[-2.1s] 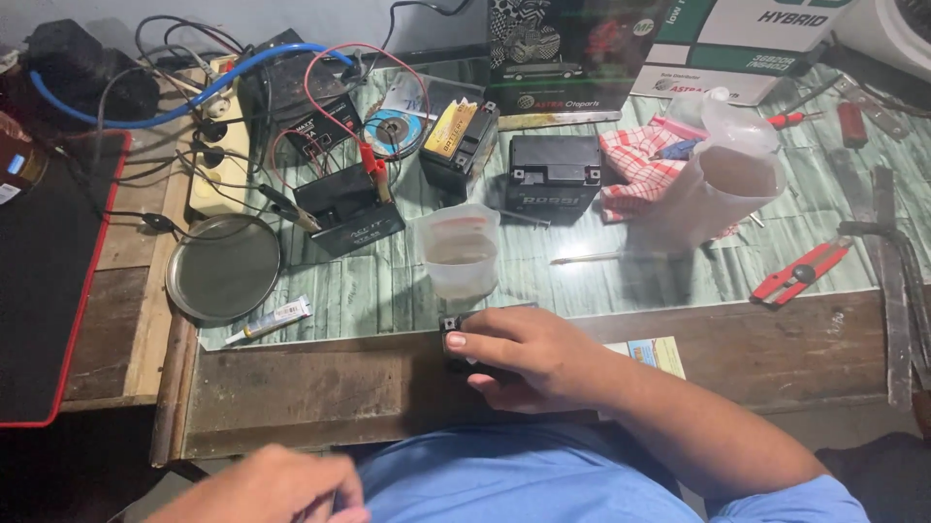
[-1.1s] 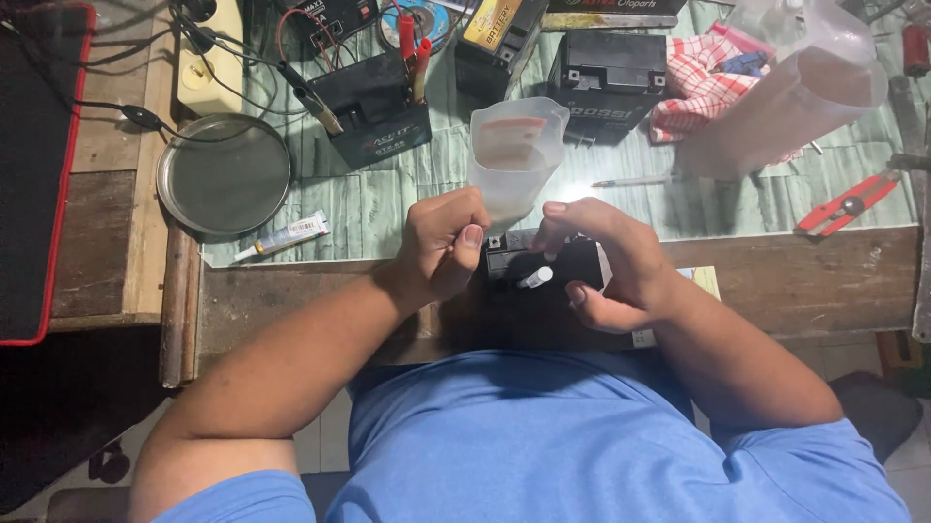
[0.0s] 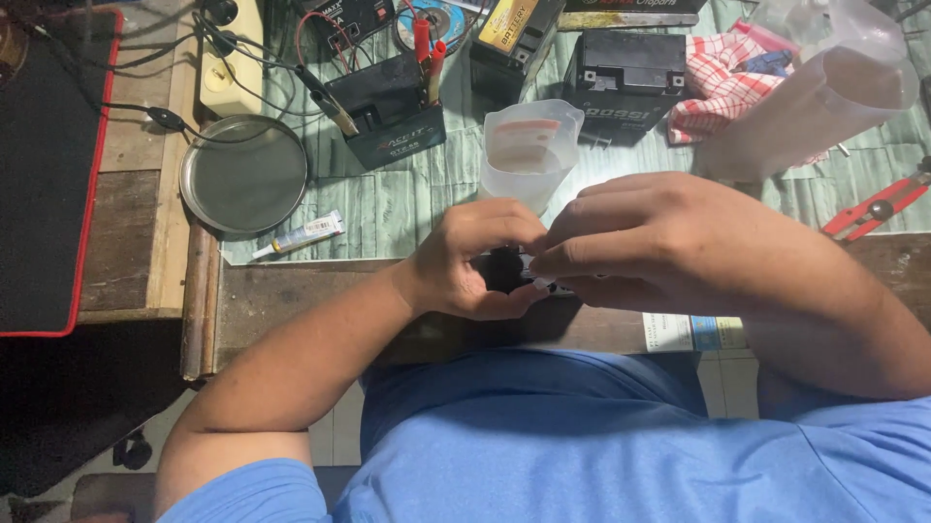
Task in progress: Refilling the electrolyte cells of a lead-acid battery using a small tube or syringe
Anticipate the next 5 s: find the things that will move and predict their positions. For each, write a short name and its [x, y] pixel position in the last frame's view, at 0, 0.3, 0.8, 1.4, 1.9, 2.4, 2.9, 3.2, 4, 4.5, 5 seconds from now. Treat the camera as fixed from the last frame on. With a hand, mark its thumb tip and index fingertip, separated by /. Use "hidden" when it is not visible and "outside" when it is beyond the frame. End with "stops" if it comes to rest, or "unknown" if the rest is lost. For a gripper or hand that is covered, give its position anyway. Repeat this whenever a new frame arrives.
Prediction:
thin clear syringe with white plunger: [535, 279] [540, 278] [537, 281] [554, 277] [549, 273] [545, 274] [537, 283] stops
left hand: [548, 289]/[544, 257] [541, 292]/[537, 283] [533, 296]/[524, 290] [531, 293]/[530, 292] [532, 298]/[529, 288] [529, 295]/[530, 286] [531, 298]/[523, 285] [536, 300]/[535, 282] [542, 292]/[543, 289] [542, 287]/[546, 288] [543, 292]/[551, 287]
right hand: [559, 286]/[532, 271] [556, 297]/[532, 276] [554, 289]/[545, 269] [596, 271]/[588, 260] [576, 275]/[555, 252] [573, 276]/[553, 270] [549, 292]/[540, 283] [552, 293]/[534, 286] [544, 293]/[523, 273] stops

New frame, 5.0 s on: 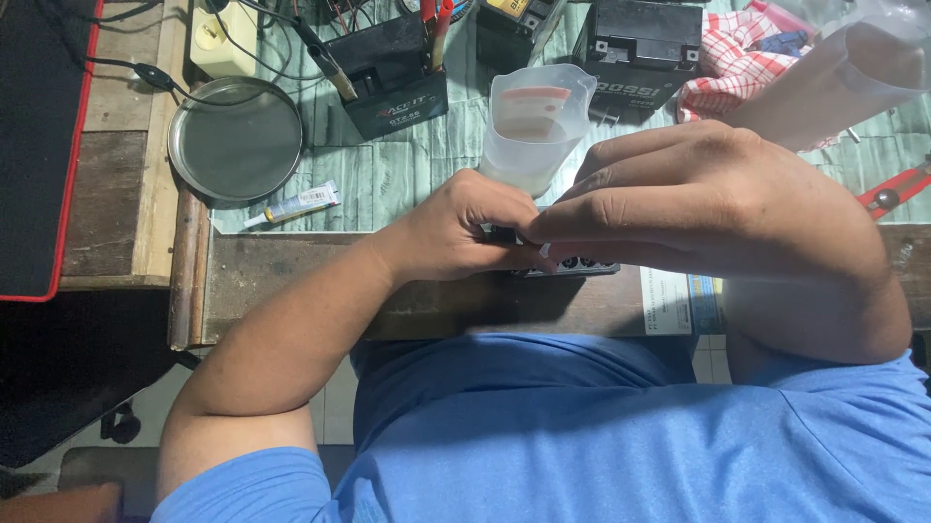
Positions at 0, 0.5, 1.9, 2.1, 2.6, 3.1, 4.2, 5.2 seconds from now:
thin clear syringe with white plunger: [543, 253] [545, 253] [550, 251] [551, 251] [553, 253] [565, 245] [730, 46] [575, 111]
left hand: [548, 267]/[557, 262] [547, 271]/[555, 262] [545, 266]/[557, 261] [545, 268]/[556, 261] [544, 269]/[556, 262] [549, 272]/[536, 268] [453, 143]/[441, 192] [458, 147]/[452, 185]
right hand: [558, 255]/[535, 238] [562, 250]/[548, 225] [564, 240]/[567, 218] [578, 231]/[583, 210] [579, 253]/[583, 227] [593, 247]/[524, 264] outside/[748, 49] [625, 73]/[615, 28]

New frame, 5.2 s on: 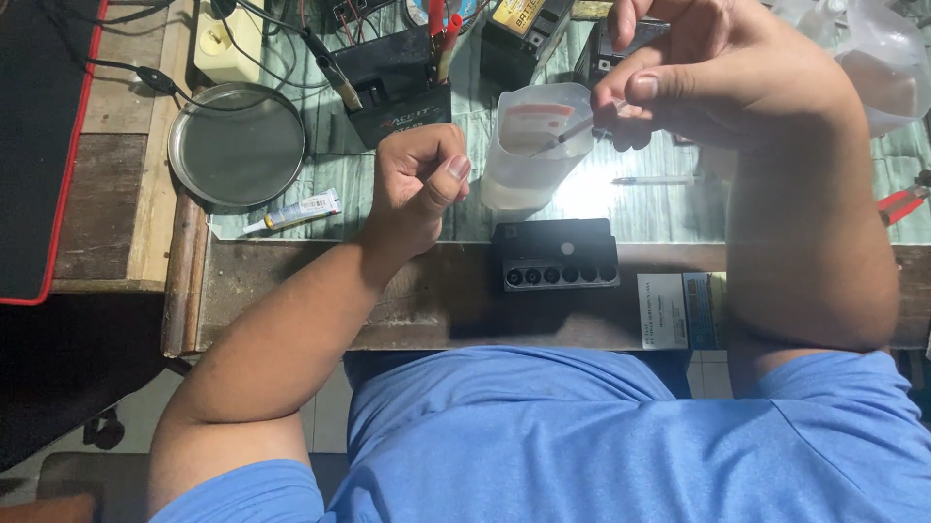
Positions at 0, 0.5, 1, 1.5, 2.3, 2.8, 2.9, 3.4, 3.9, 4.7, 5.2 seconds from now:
thin clear syringe with white plunger: [582, 126] [601, 96] [698, 79] [564, 253] [537, 274] [539, 273] [539, 273] [541, 273] [541, 271] [550, 270] [555, 263]
left hand: [465, 158]/[457, 195] [463, 157]/[456, 196] [464, 157]/[454, 197] [469, 162]/[456, 197] [496, 216]/[469, 229] [542, 283]/[535, 273] [544, 282]/[536, 277] [536, 290]/[534, 264] [535, 292]/[537, 253] [538, 283]/[541, 263] [539, 285]/[541, 261]
right hand: [633, 91]/[623, 48] [661, 64]/[650, 44] [780, 75]/[763, 93] [565, 264]/[585, 245] [560, 291]/[555, 276] [551, 285]/[534, 275] [550, 280]/[535, 272] [565, 281]/[536, 271] [570, 281]/[543, 272] [588, 272]/[575, 263] [596, 263]/[586, 255]

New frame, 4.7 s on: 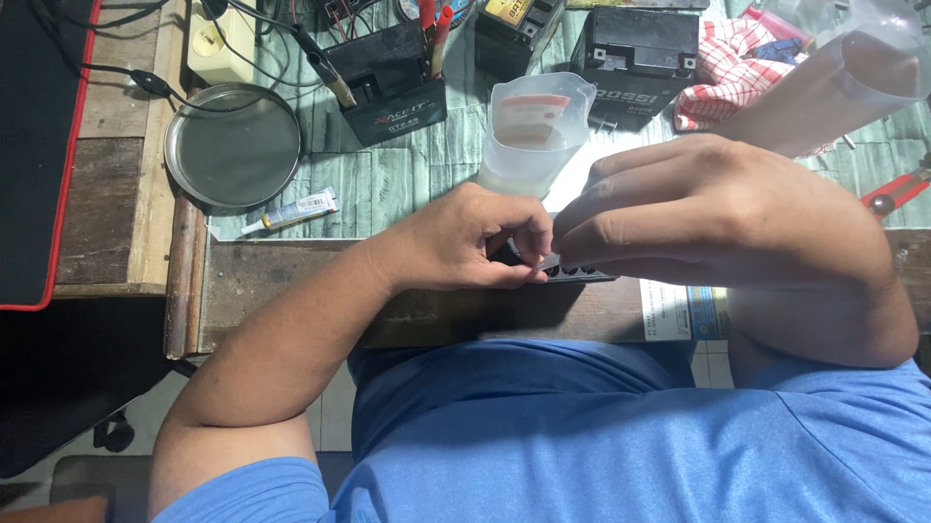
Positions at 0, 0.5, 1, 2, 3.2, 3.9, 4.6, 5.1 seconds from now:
thin clear syringe with white plunger: [548, 263] [553, 256] [555, 250] [561, 248] [566, 262] [670, 229] [633, 77] [584, 100]
left hand: [538, 277]/[541, 256] [539, 279]/[540, 255] [537, 275]/[539, 256] [538, 278]/[537, 256] [533, 281]/[505, 259] [505, 231]/[508, 220] [464, 152]/[457, 143] [466, 157]/[459, 146]
right hand: [586, 264]/[572, 255] [592, 254]/[583, 246] [588, 217]/[590, 203] [569, 259]/[587, 199] [606, 262]/[517, 262] [777, 197]/[587, 231] outside/[621, 28] [635, 60]/[594, 46]

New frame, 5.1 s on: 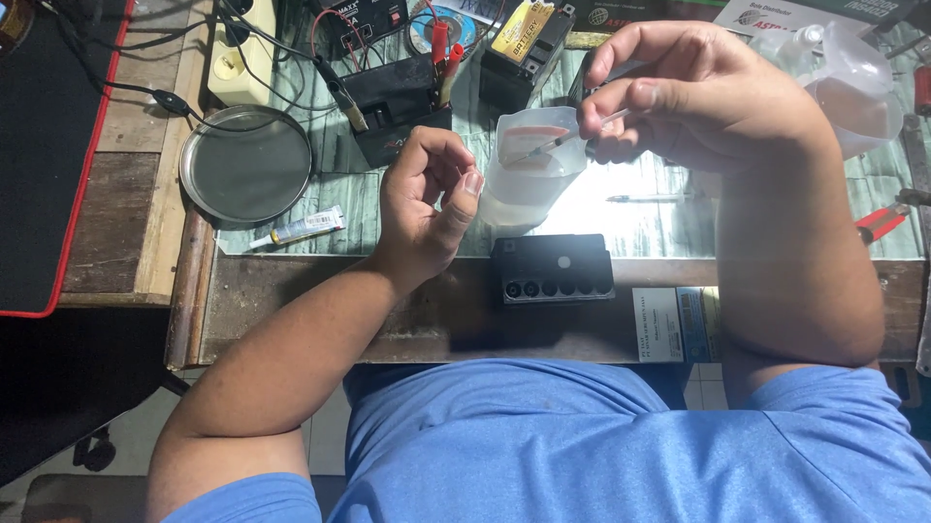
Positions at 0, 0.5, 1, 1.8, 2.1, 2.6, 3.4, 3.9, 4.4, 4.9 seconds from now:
thin clear syringe with white plunger: [585, 131] [585, 131] [663, 90] [558, 267] [544, 278] [547, 282] [543, 280] [545, 281] [546, 281] [551, 288]
left hand: [473, 179]/[467, 169] [473, 180]/[468, 168] [475, 181]/[471, 174] [496, 214]/[490, 201] [500, 224]/[496, 220] [544, 309]/[538, 274] [539, 300]/[540, 288] [542, 297]/[505, 284] [541, 300]/[526, 293] [539, 300]/[531, 294]
right hand: [631, 97]/[594, 83] [615, 102]/[608, 82] [716, 83]/[718, 70] [567, 269]/[576, 264] [562, 280]/[562, 272] [555, 287]/[558, 282] [558, 286]/[546, 270] [551, 289]/[573, 272] [551, 278]/[598, 270] [569, 261]/[625, 262]

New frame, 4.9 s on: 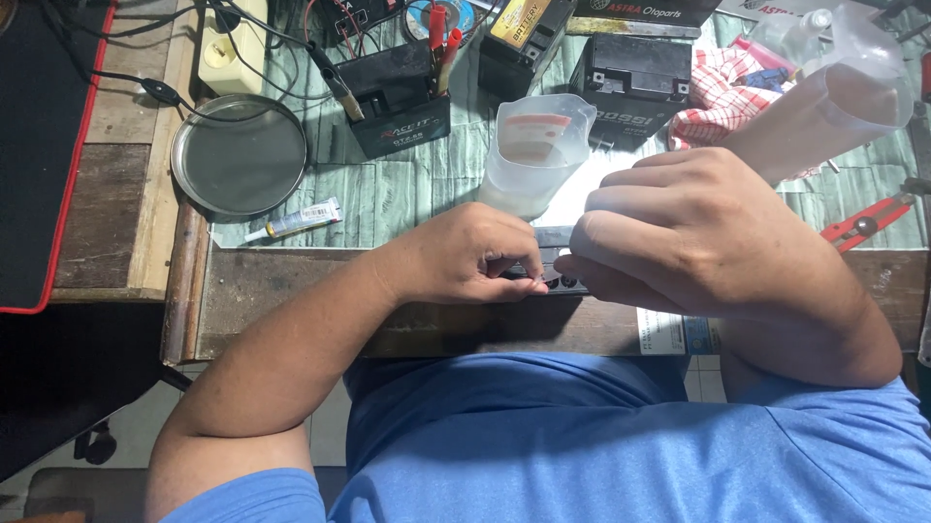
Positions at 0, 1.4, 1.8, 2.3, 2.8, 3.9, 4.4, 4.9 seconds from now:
left hand: [541, 294]/[533, 288] [543, 292]/[521, 281] [544, 292]/[509, 278] [538, 291]/[523, 281] [542, 293]/[522, 282] [543, 294]/[529, 286] [543, 294]/[533, 286] [541, 296]/[541, 290]
right hand: [574, 255]/[632, 255] [550, 269]/[594, 259] [549, 280]/[566, 262] [552, 287]/[591, 259] [558, 278]/[594, 262] [581, 260]/[603, 260] [590, 254]/[602, 252] [585, 259]/[602, 254]

